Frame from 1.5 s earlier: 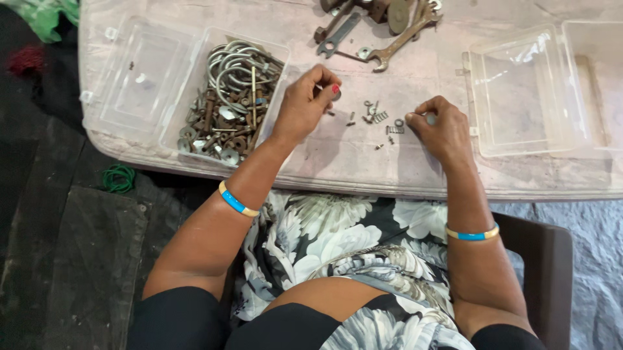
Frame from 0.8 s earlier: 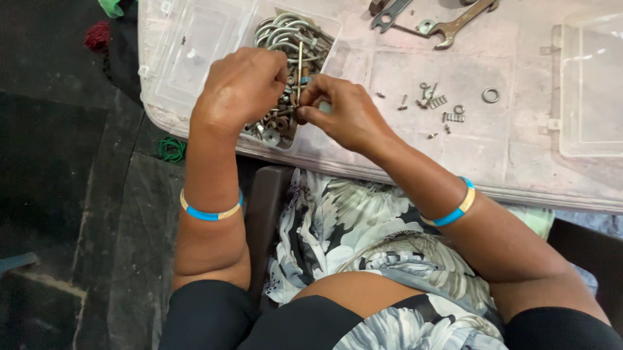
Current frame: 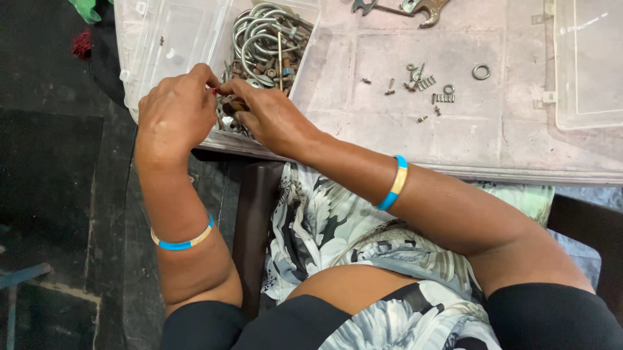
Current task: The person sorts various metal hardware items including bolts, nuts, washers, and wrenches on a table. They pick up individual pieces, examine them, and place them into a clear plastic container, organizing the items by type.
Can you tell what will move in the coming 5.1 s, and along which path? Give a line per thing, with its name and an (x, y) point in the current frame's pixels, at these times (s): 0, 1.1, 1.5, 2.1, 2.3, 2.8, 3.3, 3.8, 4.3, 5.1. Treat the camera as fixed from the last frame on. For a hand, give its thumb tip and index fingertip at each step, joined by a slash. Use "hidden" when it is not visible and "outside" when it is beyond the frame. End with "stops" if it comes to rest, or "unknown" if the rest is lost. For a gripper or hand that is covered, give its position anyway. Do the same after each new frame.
large metal ring washer: (481, 72) (481, 72) (481, 72) (481, 72) (481, 72) (481, 72) (481, 72) (460, 75) (462, 70) (467, 77)
small coil spring: (443, 98) hidden hidden (428, 102) (432, 100) (440, 105) (501, 61) hidden hidden hidden
small dark screw: (366, 81) (366, 81) (366, 81) (366, 81) (366, 81) (366, 81) (366, 81) (366, 81) (353, 88) (335, 98)
left hand: (208, 91)/(207, 83) (366, 107)/(384, 88) (381, 103)/(388, 95) (382, 100)/(388, 92) (383, 97)/(388, 91) (372, 90)/(379, 77) (373, 87)/(379, 78) (378, 79)/(375, 74) (384, 84)/(384, 82) (363, 47)/(361, 51)
right hand: (238, 117)/(224, 88) (419, 82)/(421, 74) (415, 87)/(431, 79) (447, 101)/(446, 92) (443, 103)/(439, 87) (451, 109)/(456, 99) (508, 66)/(505, 54) (482, 65)/(498, 55) (493, 52)/(498, 58) (449, 89)/(459, 81)

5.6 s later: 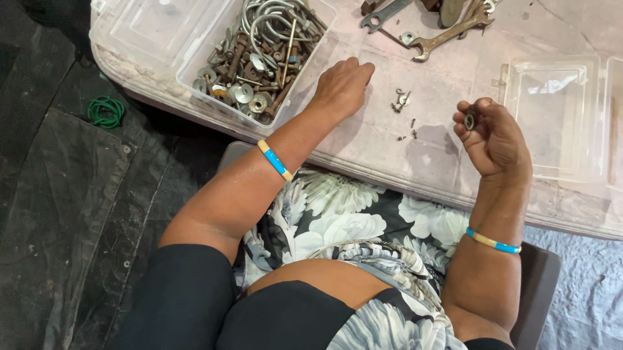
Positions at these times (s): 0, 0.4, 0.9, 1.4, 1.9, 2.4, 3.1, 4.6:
left hand: (354, 85)/(363, 80) (367, 85)/(365, 78) (390, 83)/(386, 82) (405, 137)/(405, 129) (388, 70)/(386, 74) (395, 104)/(396, 101) (398, 70)/(396, 76) (402, 83)/(400, 72)
right hand: (480, 105)/(479, 108) (420, 118)/(426, 121) (461, 111)/(460, 105) (419, 135)/(428, 134) (483, 104)/(482, 107) (406, 114)/(406, 105) (439, 89)/(434, 89) (411, 95)/(420, 90)

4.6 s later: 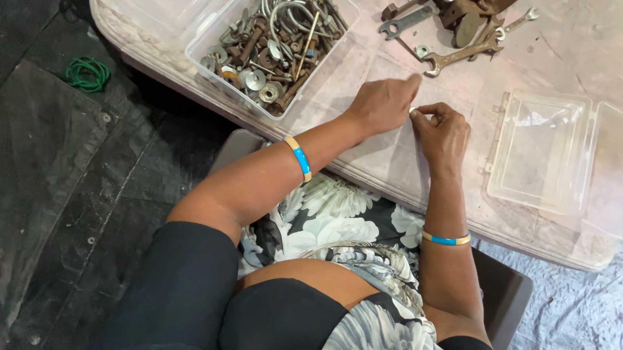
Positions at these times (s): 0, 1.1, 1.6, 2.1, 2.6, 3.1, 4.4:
shiny flat washer: (414, 112) hidden (357, 82) hidden hidden hidden hidden
left hand: (409, 101)/(409, 91) (417, 49)/(409, 80) outside/(334, 4) outside (403, 112)/(402, 112) (397, 116)/(397, 111) (401, 119)/(398, 117)
right hand: (415, 114)/(422, 111) (406, 106)/(415, 102) (394, 52)/(376, 48) (356, 39)/(350, 17) (437, 55)/(437, 47) (422, 61)/(430, 63) (440, 47)/(442, 42)

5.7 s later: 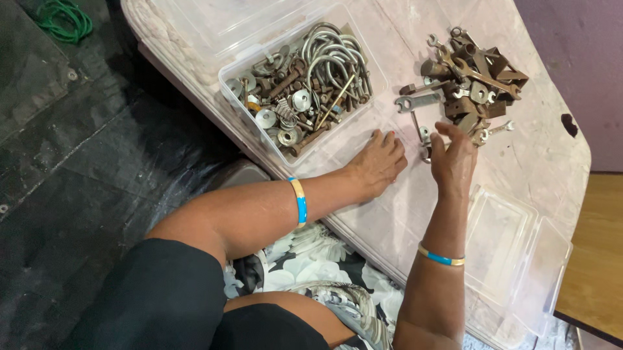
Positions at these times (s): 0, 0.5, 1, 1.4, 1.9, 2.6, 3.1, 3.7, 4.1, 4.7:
small clear plastic box with hinged lid: (518, 262) (518, 262) (518, 262) (518, 262) (518, 262) (518, 262) (518, 262) (518, 262) (482, 251) (467, 253)
flat grey spanner: (420, 101) (420, 101) (420, 101) (420, 101) (420, 101) (412, 120) (432, 132) (429, 144) stops
rusty double-ended socket spanner: (415, 122) (415, 122) (415, 122) (415, 122) (415, 122) (415, 111) (424, 129) (422, 140) stops
left hand: (391, 178)/(399, 156) (397, 181)/(407, 146) (400, 181)/(407, 142) (403, 183)/(410, 144) (401, 182)/(408, 144) (396, 181)/(402, 146) (389, 178)/(396, 162) (384, 178)/(391, 167) (404, 170)/(399, 159) (396, 149)/(390, 125)
right hand: (433, 132)/(439, 123) (424, 141)/(436, 136) (427, 139)/(440, 142) (401, 110)/(407, 103) (430, 123)/(438, 112) (426, 113)/(424, 103) (416, 155)/(413, 147) (503, 243)/(528, 246) (478, 237)/(488, 231) (484, 244)/(489, 234)

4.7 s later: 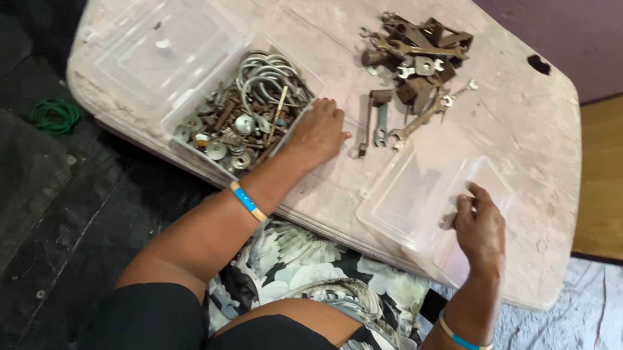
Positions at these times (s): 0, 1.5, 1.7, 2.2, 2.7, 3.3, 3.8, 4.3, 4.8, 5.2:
small clear plastic box with hinged lid: (438, 209) (385, 214) (385, 214) (385, 214) (374, 197) (376, 191) (371, 194) stops
rusty double-ended socket spanner: (369, 122) (352, 114) (352, 114) (447, 64) (428, 204) (397, 197) (398, 168) stops
long rusty flat metal bracket: (415, 88) (415, 88) (415, 88) (415, 88) (415, 88) (415, 88) (415, 88) (408, 87) (406, 105) (411, 108)
left hand: (349, 135)/(337, 116) (332, 145)/(326, 117) (336, 145)/(326, 113) (333, 135)/(338, 108) (336, 120)/(338, 98) (336, 122)/(338, 109) (329, 132)/(334, 116) (323, 134)/(333, 116) (327, 136)/(334, 116) (332, 135)/(337, 115)
right hand: (462, 196)/(468, 185) (379, 118)/(388, 130) (339, 105)/(367, 114) (443, 72)/(439, 71) (429, 204)/(431, 199) (387, 199)/(389, 191) (443, 118)/(442, 117) (395, 105)/(423, 77) (421, 101)/(425, 97) (435, 102)/(437, 103)

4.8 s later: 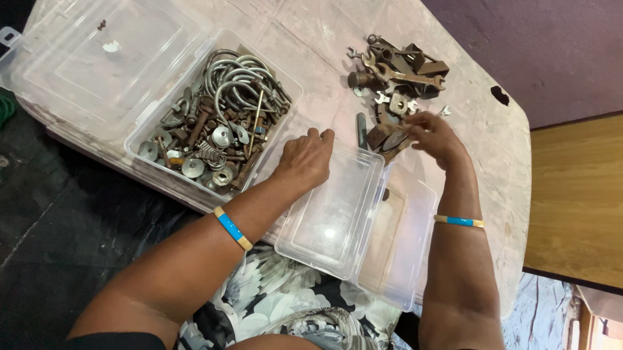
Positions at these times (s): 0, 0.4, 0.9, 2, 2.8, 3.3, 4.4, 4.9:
flat grey spanner: (362, 134) (362, 134) (362, 134) (362, 134) (362, 134) (389, 126) (381, 233) (381, 233)
long rusty flat metal bracket: (391, 131) (394, 133) (475, 140) (378, 230) (375, 246) stops
right hand: (405, 128)/(409, 124) (416, 128)/(418, 129) (518, 127)/(516, 119) (381, 204)/(381, 198) (375, 143)/(382, 136) (392, 118)/(389, 121) (434, 162)/(434, 161) (411, 140)/(414, 132)

